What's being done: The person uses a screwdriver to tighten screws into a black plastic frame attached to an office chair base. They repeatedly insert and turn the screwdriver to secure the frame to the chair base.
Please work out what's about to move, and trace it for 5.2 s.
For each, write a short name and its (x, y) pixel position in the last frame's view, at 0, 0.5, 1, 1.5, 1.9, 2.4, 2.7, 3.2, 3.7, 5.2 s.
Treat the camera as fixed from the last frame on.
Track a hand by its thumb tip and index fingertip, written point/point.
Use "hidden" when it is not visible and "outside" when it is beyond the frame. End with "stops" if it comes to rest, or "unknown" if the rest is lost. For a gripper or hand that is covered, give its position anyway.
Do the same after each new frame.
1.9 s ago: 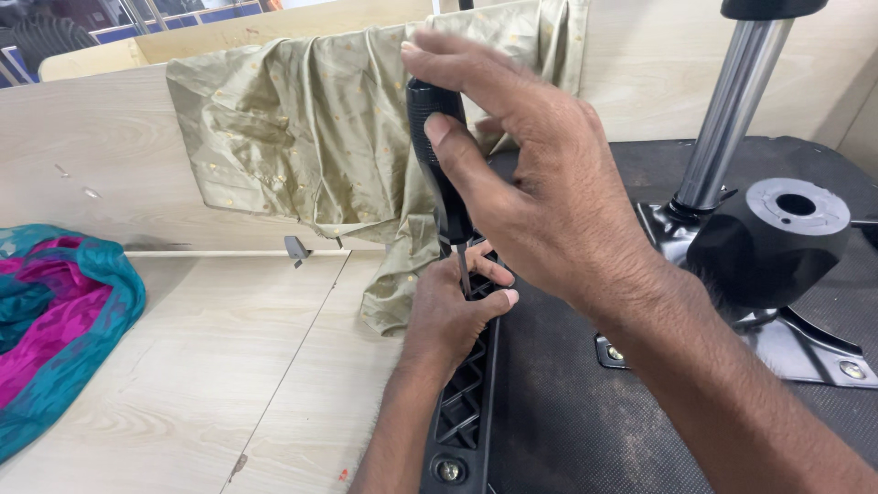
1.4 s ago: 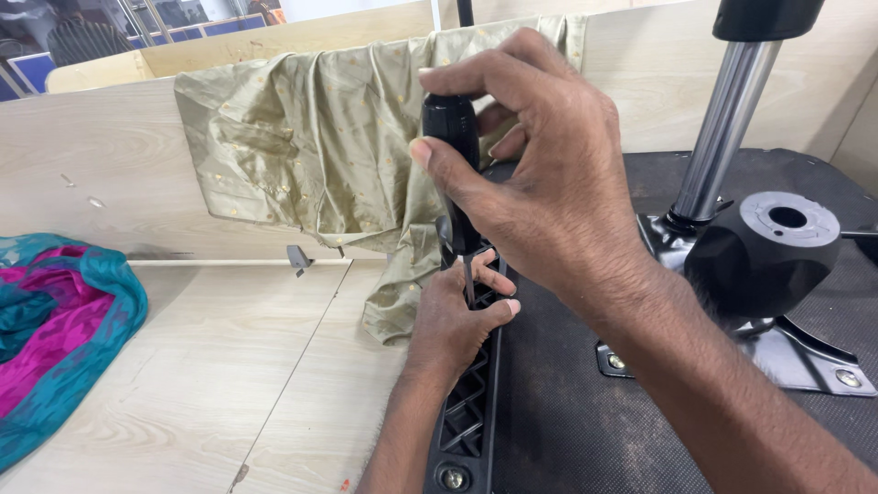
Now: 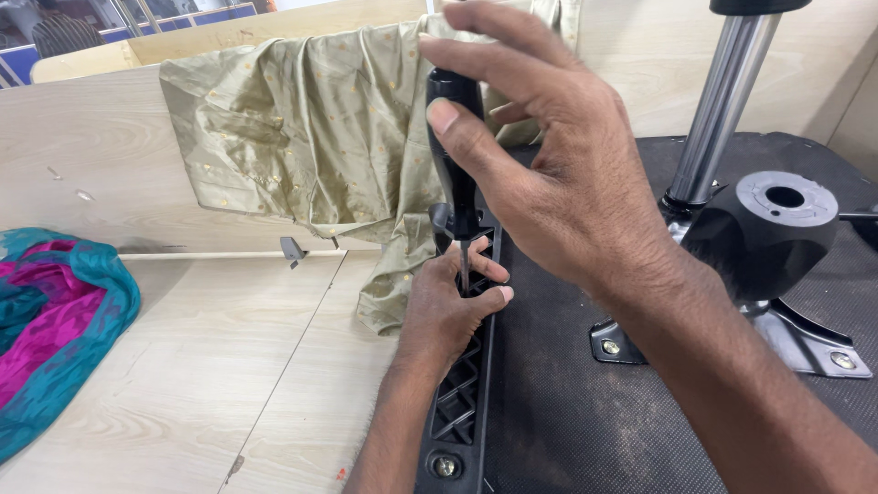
black-handled screwdriver: (458, 172) (452, 178) (467, 172) (451, 181) (457, 179) (467, 174) (464, 169) (466, 182) (501, 214) outside
left hand: (507, 301)/(499, 281) (509, 305)/(504, 288) (511, 305)/(504, 285) (510, 308)/(503, 285) (509, 307)/(502, 283) (509, 307)/(502, 283) (509, 307)/(502, 282) (530, 351)/(499, 271) outside/(450, 375) outside/(482, 489)
right hand: (449, 121)/(437, 64) (451, 145)/(414, 58) (442, 134)/(444, 59) (430, 137)/(413, 59) (439, 131)/(416, 70) (420, 125)/(455, 76) (450, 174)/(448, 34) (428, 154)/(444, 68) (485, 141)/(519, 52) outside/(334, 322)

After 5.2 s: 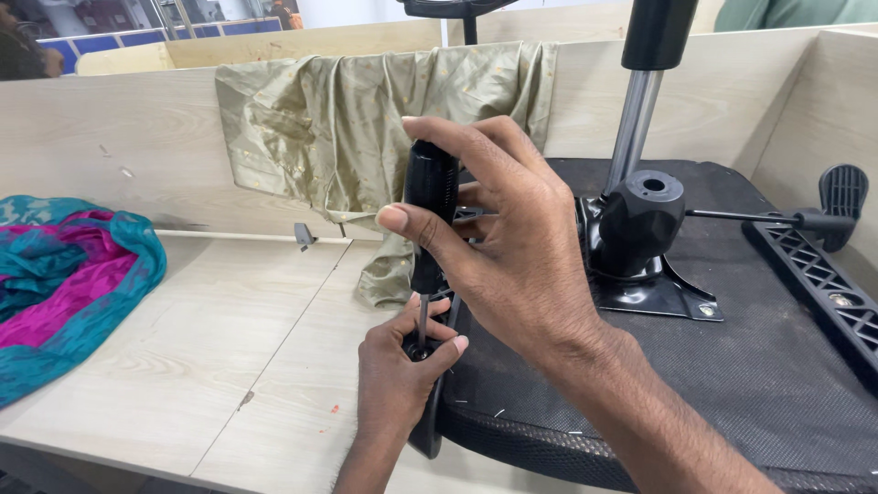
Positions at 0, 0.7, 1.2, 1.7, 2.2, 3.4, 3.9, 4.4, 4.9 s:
black-handled screwdriver: (428, 233) (398, 241) (386, 248) (389, 252) (390, 249) (392, 248) (394, 246) (371, 253) (384, 246)
left hand: (465, 345)/(455, 344) (461, 351)/(446, 346) (454, 354)/(443, 343) (454, 356)/(446, 346) (455, 349)/(430, 313) (463, 333)/(433, 283) (464, 340)/(462, 337) stops
right hand: (388, 221)/(409, 137) (387, 190)/(378, 115) (341, 201)/(361, 145) (356, 193)/(368, 153) (377, 189)/(370, 138) (379, 192)/(366, 140) (363, 191)/(370, 151) (341, 198)/(332, 154) (337, 200)/(352, 158)

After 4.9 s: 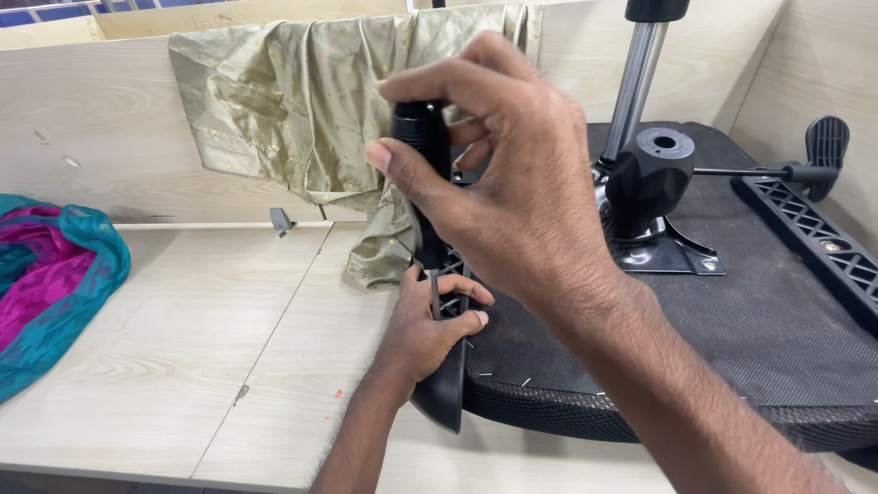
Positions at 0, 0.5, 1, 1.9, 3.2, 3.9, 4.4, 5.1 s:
black-handled screwdriver: (427, 203) (448, 202) (438, 202) (434, 201) (422, 208) (422, 213) (421, 214) (434, 221)
left hand: (486, 323)/(485, 304) (482, 323)/(482, 303) (485, 324)/(485, 301) (482, 321)/(482, 300) (482, 322)/(484, 298) (482, 321)/(477, 298) (483, 314)/(468, 286) (483, 319)/(461, 287)
right hand: (374, 154)/(390, 105) (384, 131)/(449, 103) (426, 123)/(407, 69) (358, 124)/(415, 95) (382, 137)/(384, 78) (361, 183)/(369, 129) (370, 171)/(379, 104) (353, 183)/(391, 155)

